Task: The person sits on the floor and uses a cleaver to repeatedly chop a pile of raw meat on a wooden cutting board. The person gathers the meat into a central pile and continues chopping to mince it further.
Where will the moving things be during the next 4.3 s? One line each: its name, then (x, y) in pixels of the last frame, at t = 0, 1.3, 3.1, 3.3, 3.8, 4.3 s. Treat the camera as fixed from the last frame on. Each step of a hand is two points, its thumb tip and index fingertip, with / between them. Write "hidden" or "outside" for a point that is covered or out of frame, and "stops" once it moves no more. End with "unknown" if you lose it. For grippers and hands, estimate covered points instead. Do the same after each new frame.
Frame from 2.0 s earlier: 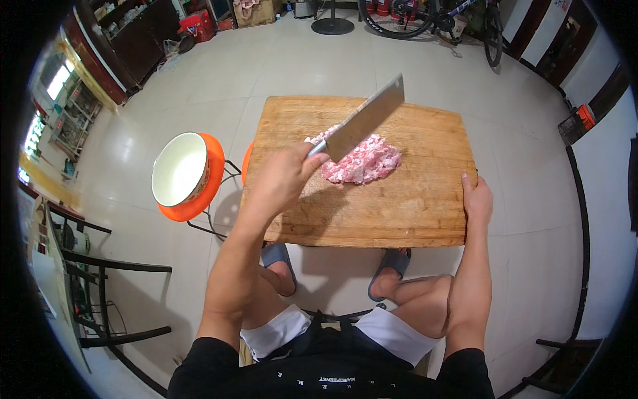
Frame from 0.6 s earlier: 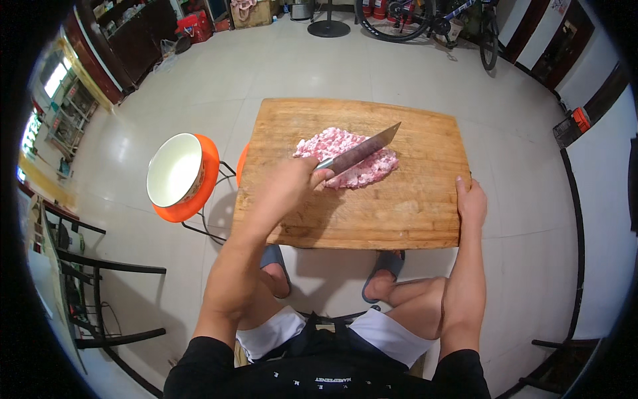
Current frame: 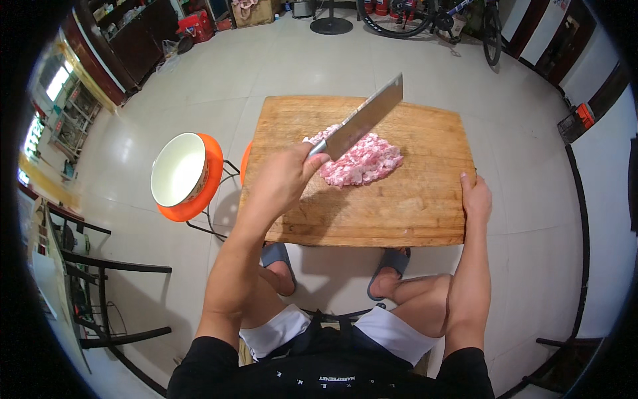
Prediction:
steel meat cleaver: (361, 122) (370, 154) (378, 143) (377, 158) (388, 148) (392, 160)
left hand: (327, 157)/(312, 162) (336, 173)/(320, 175) (342, 173)/(322, 174) (344, 177)/(325, 179) (348, 178)/(329, 180) (352, 187)/(331, 186)

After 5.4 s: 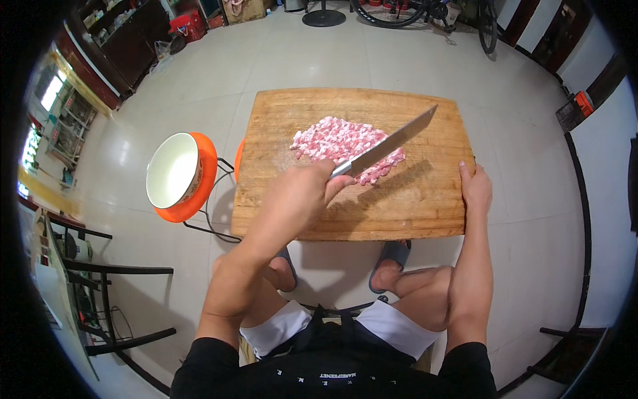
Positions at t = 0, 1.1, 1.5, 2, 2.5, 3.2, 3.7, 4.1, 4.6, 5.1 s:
steel meat cleaver: (388, 145) (374, 132) (378, 135) (366, 138) (365, 147) (362, 142) (355, 141) (353, 137) (356, 129) (340, 131)
left hand: (348, 181)/(326, 182) (337, 165)/(316, 169) (339, 167)/(316, 170) (329, 167)/(308, 168) (331, 168)/(311, 171) (331, 168)/(312, 170) (318, 163)/(304, 159) (321, 164)/(309, 160) (316, 158)/(304, 149) (308, 157)/(295, 152)

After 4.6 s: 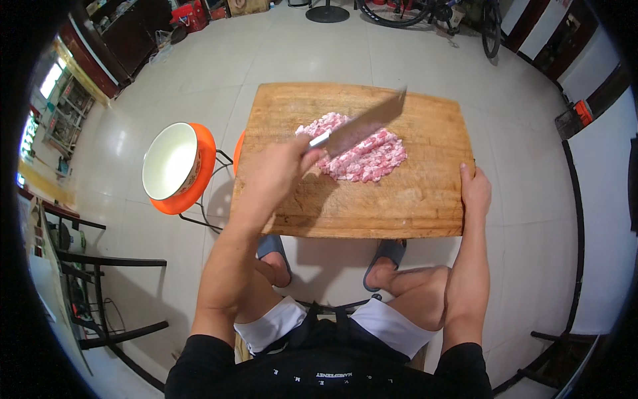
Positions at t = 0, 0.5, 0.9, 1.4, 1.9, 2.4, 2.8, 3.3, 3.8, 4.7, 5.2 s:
steel meat cleaver: (361, 127) (345, 128) (346, 105) (341, 93) (330, 106) (325, 119) (321, 101) (309, 120) (312, 120) (319, 123) (327, 124)
left hand: (320, 154)/(307, 144) (312, 152)/(298, 147) (307, 145)/(291, 145) (304, 141)/(287, 143) (295, 138)/(281, 144) (292, 145)/(272, 149) (286, 135)/(270, 138) (280, 141)/(262, 147) (280, 145)/(261, 147) (289, 147)/(271, 150) (297, 149)/(278, 152)

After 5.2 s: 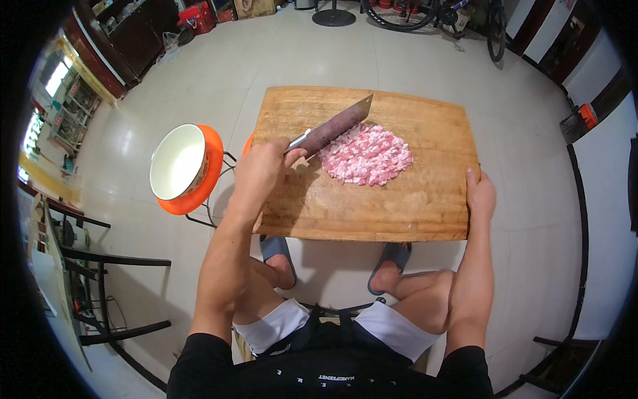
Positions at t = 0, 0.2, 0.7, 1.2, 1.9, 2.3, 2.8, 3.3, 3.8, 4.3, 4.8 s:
steel meat cleaver: (334, 127) (324, 105) (334, 105) (325, 101) (345, 94) (362, 104) (380, 109) (395, 108) (409, 103) (404, 124) (408, 121)
left hand: (304, 152)/(285, 154) (293, 137)/(274, 141) (301, 139)/(281, 145) (292, 137)/(275, 137) (324, 152)/(319, 156) (372, 196)/(353, 168) (379, 250)/(374, 239) (357, 238)/(354, 232) (354, 236)/(351, 229) stops
right hand: (469, 169)/(476, 176) (470, 169)/(476, 176) (470, 169)/(476, 178) (470, 169)/(476, 176) (441, 154)/(449, 150) (345, 174)/(346, 172) (418, 147)/(423, 154) (427, 140)/(441, 146) (437, 140)/(449, 149) (431, 151)/(444, 157) (436, 148)/(450, 156)

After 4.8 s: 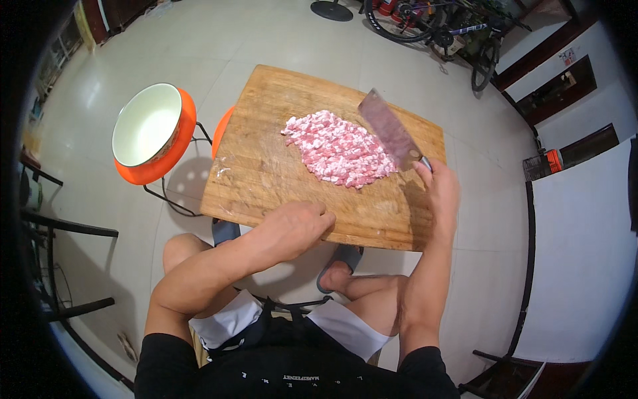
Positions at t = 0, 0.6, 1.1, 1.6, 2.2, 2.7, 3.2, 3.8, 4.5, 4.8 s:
steel meat cleaver: (392, 132) (395, 135) (401, 138) (407, 129) (379, 138) (400, 119) (373, 141) (390, 126) (404, 123) (390, 137)
right hand: (414, 163)/(425, 173) (412, 167)/(424, 176) (419, 168)/(428, 178) (420, 165)/(427, 177) (402, 168)/(413, 178) (410, 167)/(418, 178) (392, 173)/(405, 179) (407, 167)/(416, 176) stops

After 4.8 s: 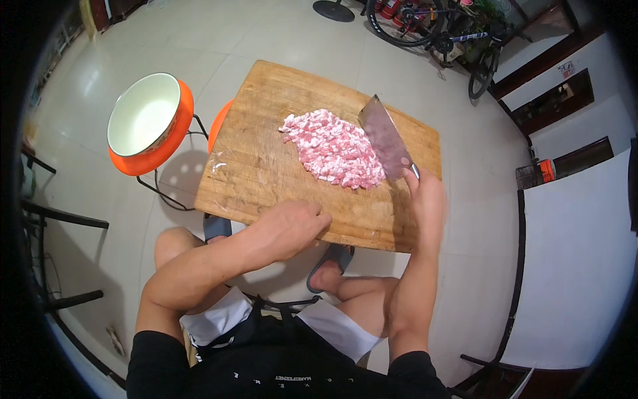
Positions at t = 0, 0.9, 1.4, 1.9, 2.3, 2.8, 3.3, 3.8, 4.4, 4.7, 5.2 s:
steel meat cleaver: (387, 140) (394, 126) (367, 145) (369, 141) (372, 140) (380, 133) (358, 146) (368, 125) (352, 145) (360, 140) (365, 132)
right hand: (407, 169)/(415, 178) (399, 172)/(409, 183) (390, 176)/(399, 184) (393, 174)/(404, 185) (394, 176)/(404, 187) (387, 180)/(397, 187) (382, 179)/(393, 187) (388, 169)/(397, 175) (378, 176)/(392, 184) (383, 167)/(393, 175) (389, 167)/(398, 175)

